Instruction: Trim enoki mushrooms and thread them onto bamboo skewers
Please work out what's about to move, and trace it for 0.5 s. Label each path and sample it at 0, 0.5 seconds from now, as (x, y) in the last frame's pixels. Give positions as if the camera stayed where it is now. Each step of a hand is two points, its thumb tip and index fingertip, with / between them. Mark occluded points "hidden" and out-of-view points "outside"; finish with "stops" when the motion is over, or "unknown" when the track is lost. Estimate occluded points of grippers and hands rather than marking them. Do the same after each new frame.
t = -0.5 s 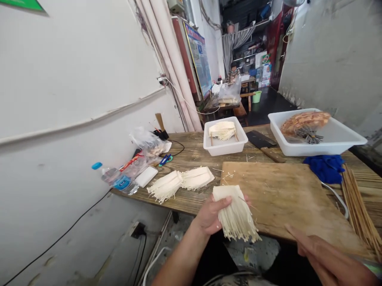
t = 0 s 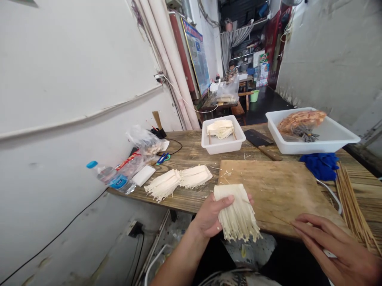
flat bunch of enoki mushrooms: (236, 211) (227, 202)
bamboo skewer: (286, 222) (312, 223)
left hand: (236, 198)/(245, 194) (226, 186)/(233, 183)
right hand: (302, 241)/(291, 225) (324, 225)/(320, 217)

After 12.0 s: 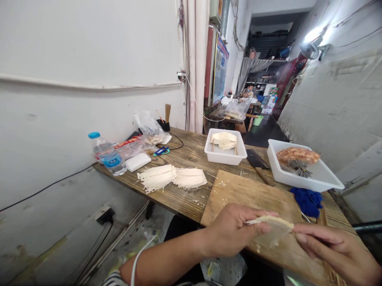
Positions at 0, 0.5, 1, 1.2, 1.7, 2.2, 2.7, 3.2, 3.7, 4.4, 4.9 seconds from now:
flat bunch of enoki mushrooms: (272, 230) (259, 197) (244, 197) (238, 200) (238, 202) (239, 204) stops
bamboo skewer: (294, 229) (284, 207) (261, 214) (253, 217) (237, 222) (238, 223) (239, 225) (241, 227) (239, 226) (239, 224) (237, 224)
left hand: (273, 227)/(281, 219) (244, 195)/(243, 190) (232, 191)/(234, 191) (223, 199)/(220, 189) (219, 220)/(222, 205) stops
right hand: (298, 240)/(284, 231) (286, 213)/(278, 206) (247, 228)/(239, 214) (247, 230)/(237, 214) (249, 242)/(236, 221) (254, 245)/(238, 222) (257, 247)/(239, 223) (261, 251)/(242, 226) (255, 244)/(242, 224) (254, 241)/(241, 221) (253, 238)/(240, 224)

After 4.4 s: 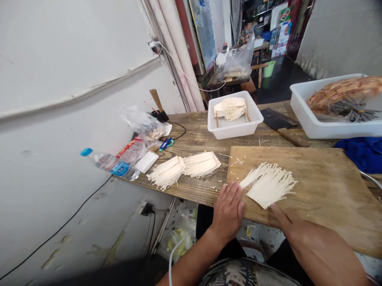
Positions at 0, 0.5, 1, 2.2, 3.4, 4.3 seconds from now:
flat bunch of enoki mushrooms: (269, 184) (269, 184) (265, 182) (268, 181) (263, 132) (228, 106)
bamboo skewer: (270, 207) (267, 208) (264, 204) (275, 208) (297, 123) (241, 105)
left hand: (242, 203)/(244, 189) (242, 203)/(244, 189) (242, 203)/(243, 189) (267, 217)/(260, 185) (249, 193)/(246, 174) (258, 182)/(258, 177)
right hand: (296, 226)/(273, 203) (294, 225)/(272, 207) (287, 221)/(268, 202) (302, 224)/(283, 210) (321, 127)/(306, 130) (235, 107)/(240, 105)

